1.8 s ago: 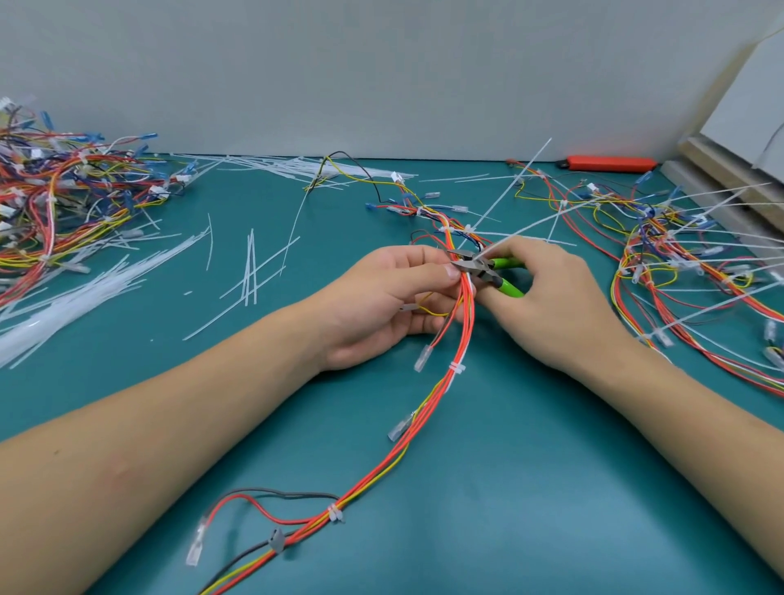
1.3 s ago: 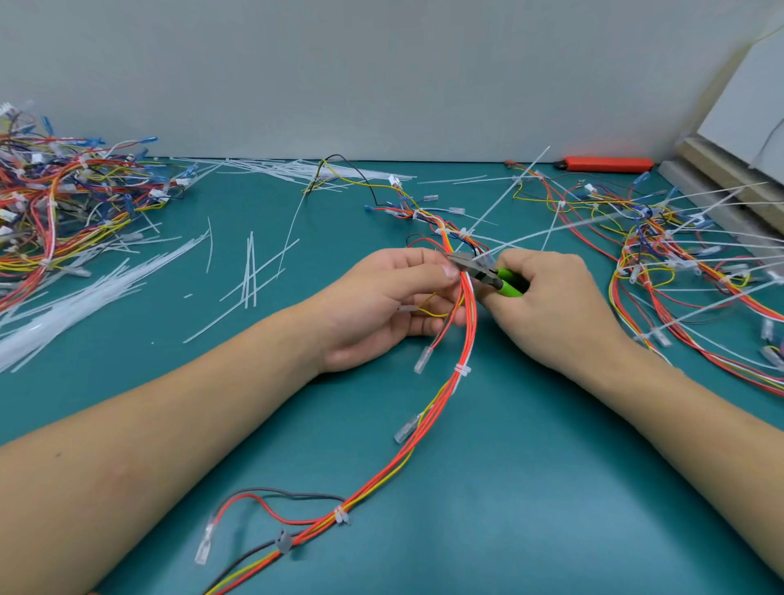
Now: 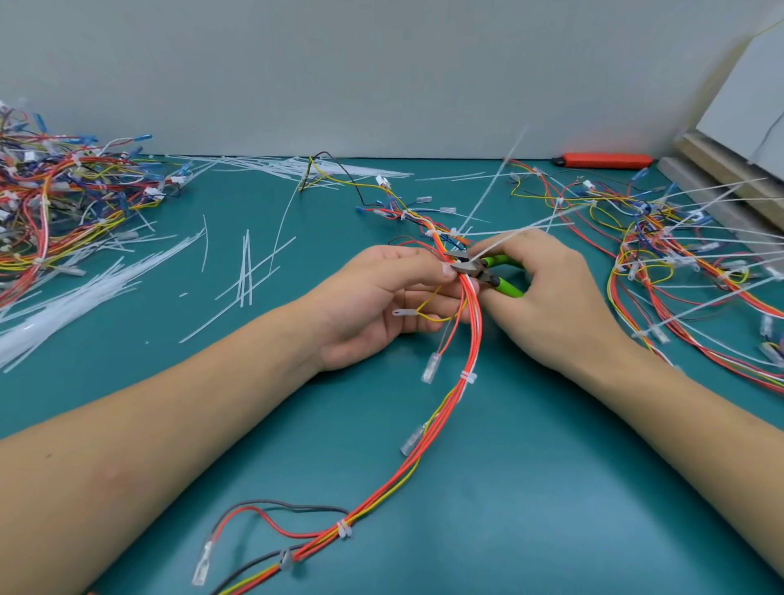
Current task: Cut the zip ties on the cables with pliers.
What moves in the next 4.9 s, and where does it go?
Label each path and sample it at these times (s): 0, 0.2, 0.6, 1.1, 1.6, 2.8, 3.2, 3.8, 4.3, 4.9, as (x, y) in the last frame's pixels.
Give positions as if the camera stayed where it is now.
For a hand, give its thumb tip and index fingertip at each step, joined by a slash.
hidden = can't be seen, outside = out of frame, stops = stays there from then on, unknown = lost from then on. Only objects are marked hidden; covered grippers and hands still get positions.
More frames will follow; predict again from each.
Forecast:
left hand: (455, 275)/(472, 285) (456, 275)/(472, 284) (454, 274)/(468, 282) (456, 275)/(465, 287) (453, 278)/(462, 285) (456, 282)/(465, 292) (456, 282)/(458, 288) (458, 282)/(457, 287) stops
right hand: (476, 287)/(466, 262) (474, 289)/(472, 268) (474, 285)/(479, 287) (476, 286)/(478, 269) (475, 291)/(470, 274) (479, 286)/(469, 275) (483, 287)/(474, 282) (479, 287)/(481, 288) (480, 292)/(475, 259) (480, 285)/(477, 285)

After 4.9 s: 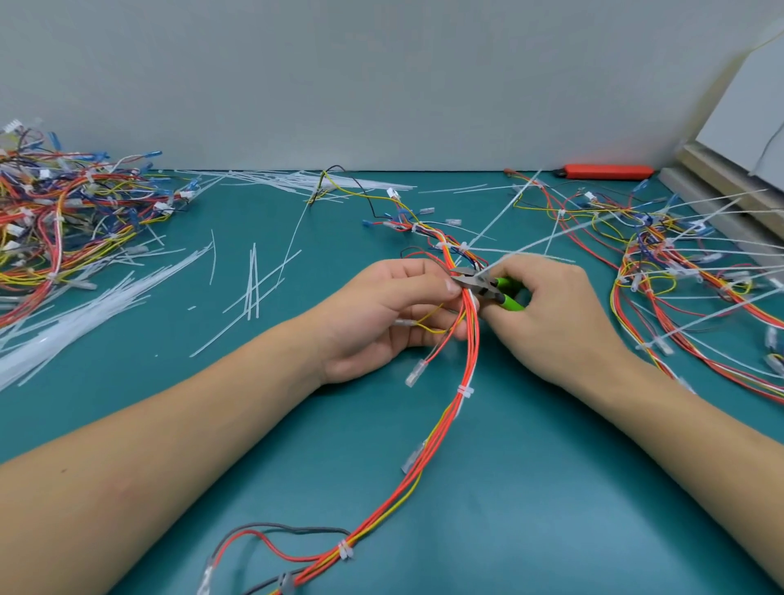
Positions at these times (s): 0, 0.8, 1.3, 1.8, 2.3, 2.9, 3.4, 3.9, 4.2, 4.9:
right hand: (483, 297)/(480, 297) (480, 298)/(481, 300) (482, 298)/(469, 283) (477, 298)/(472, 292) (481, 307)/(476, 285) (469, 300)/(483, 295) (493, 300)/(494, 304) (477, 301)/(472, 283) (486, 294)/(486, 302) (477, 299)/(469, 285)

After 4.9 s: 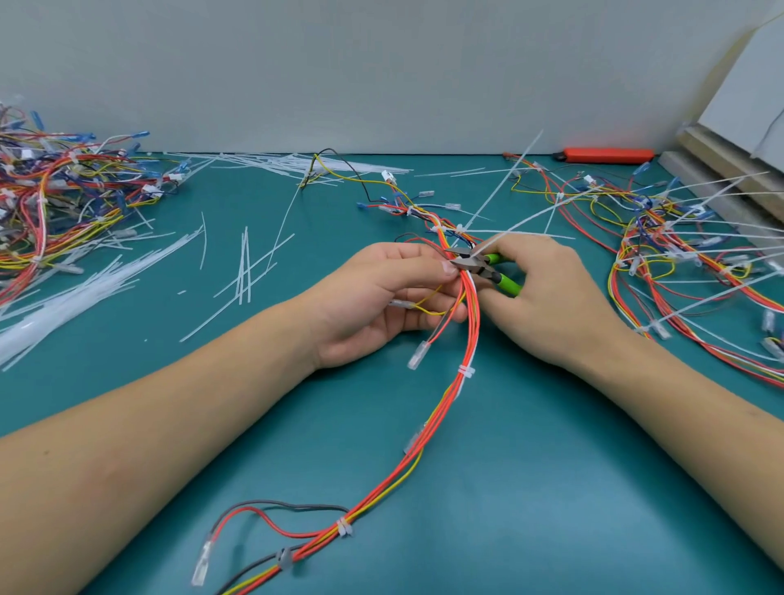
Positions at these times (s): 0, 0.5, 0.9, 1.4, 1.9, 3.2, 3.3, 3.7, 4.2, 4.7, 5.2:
right hand: (473, 283)/(466, 269) (482, 280)/(475, 274) (481, 281)/(477, 282) (479, 284)/(463, 261) (486, 283)/(497, 297) (480, 282)/(472, 276) (481, 282)/(470, 277) (485, 282)/(470, 278) (477, 282)/(467, 278) (486, 280)/(491, 293) (484, 280)/(460, 258)

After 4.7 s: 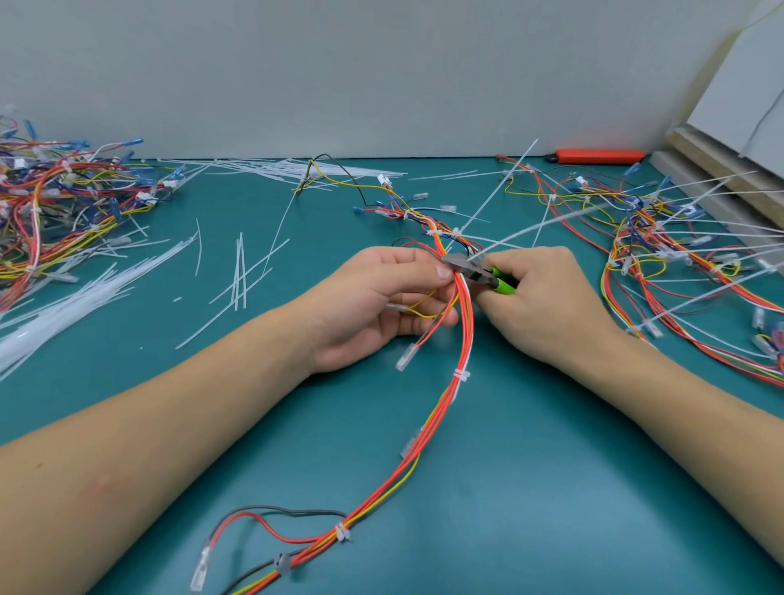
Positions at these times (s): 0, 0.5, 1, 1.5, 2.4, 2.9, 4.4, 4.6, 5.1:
left hand: (452, 280)/(454, 288) (448, 278)/(454, 285) (451, 281)/(452, 286) (449, 278)/(442, 279) stops
right hand: (479, 282)/(485, 295) (477, 282)/(454, 261) (470, 285)/(490, 301) (463, 290)/(461, 260) (488, 303)/(472, 266) (482, 289)/(504, 294) (469, 289)/(479, 290) (470, 289)/(499, 299) (471, 288)/(467, 265)

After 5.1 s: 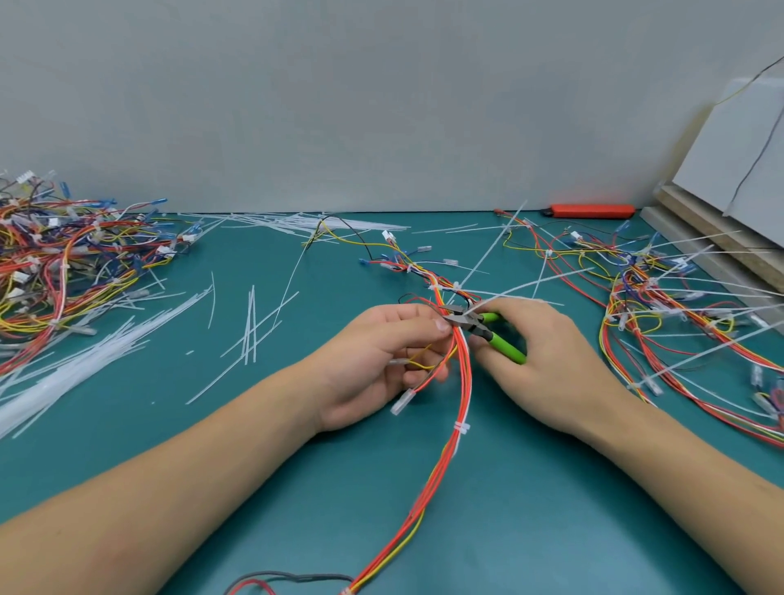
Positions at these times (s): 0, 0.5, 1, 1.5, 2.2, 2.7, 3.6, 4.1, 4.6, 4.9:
left hand: (448, 332)/(445, 339) (452, 330)/(451, 340) (451, 326)/(450, 335) (453, 330)/(457, 341) (454, 334)/(457, 342) (453, 336)/(451, 344) (448, 332)/(458, 333) (448, 327)/(462, 332) (450, 330)/(459, 334) (449, 330)/(459, 338)
right hand: (473, 343)/(469, 319) (472, 345)/(488, 349) (475, 345)/(473, 337) (475, 345)/(466, 318) (481, 346)/(481, 344) (481, 346)/(479, 343) (483, 347)/(508, 356) (477, 347)/(466, 323) (483, 346)/(511, 358) (475, 341)/(467, 326)

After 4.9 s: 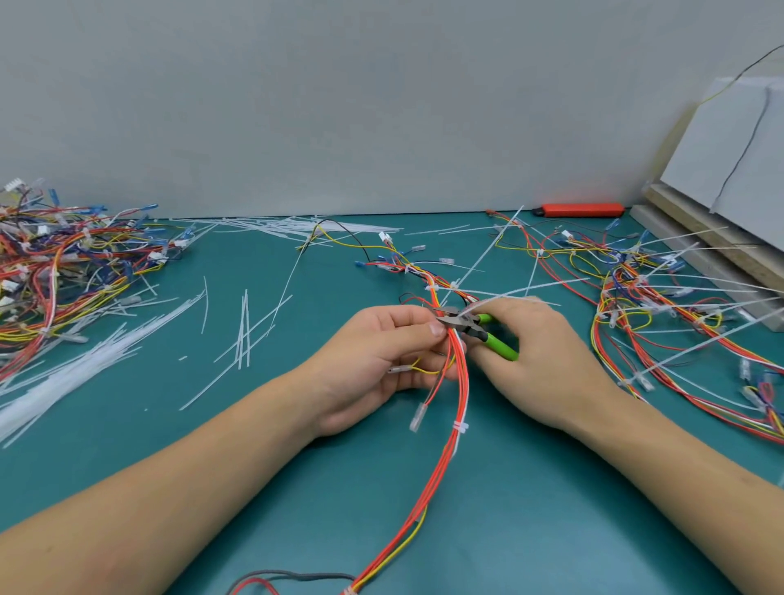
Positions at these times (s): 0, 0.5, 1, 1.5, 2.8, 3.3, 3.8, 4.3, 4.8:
right hand: (468, 341)/(459, 326) (464, 339)/(485, 351) (469, 343)/(459, 329) (472, 345)/(505, 359) (468, 343)/(451, 323) (465, 339)/(492, 354) (469, 340)/(456, 328) (469, 340)/(500, 356) (468, 344)/(459, 321)

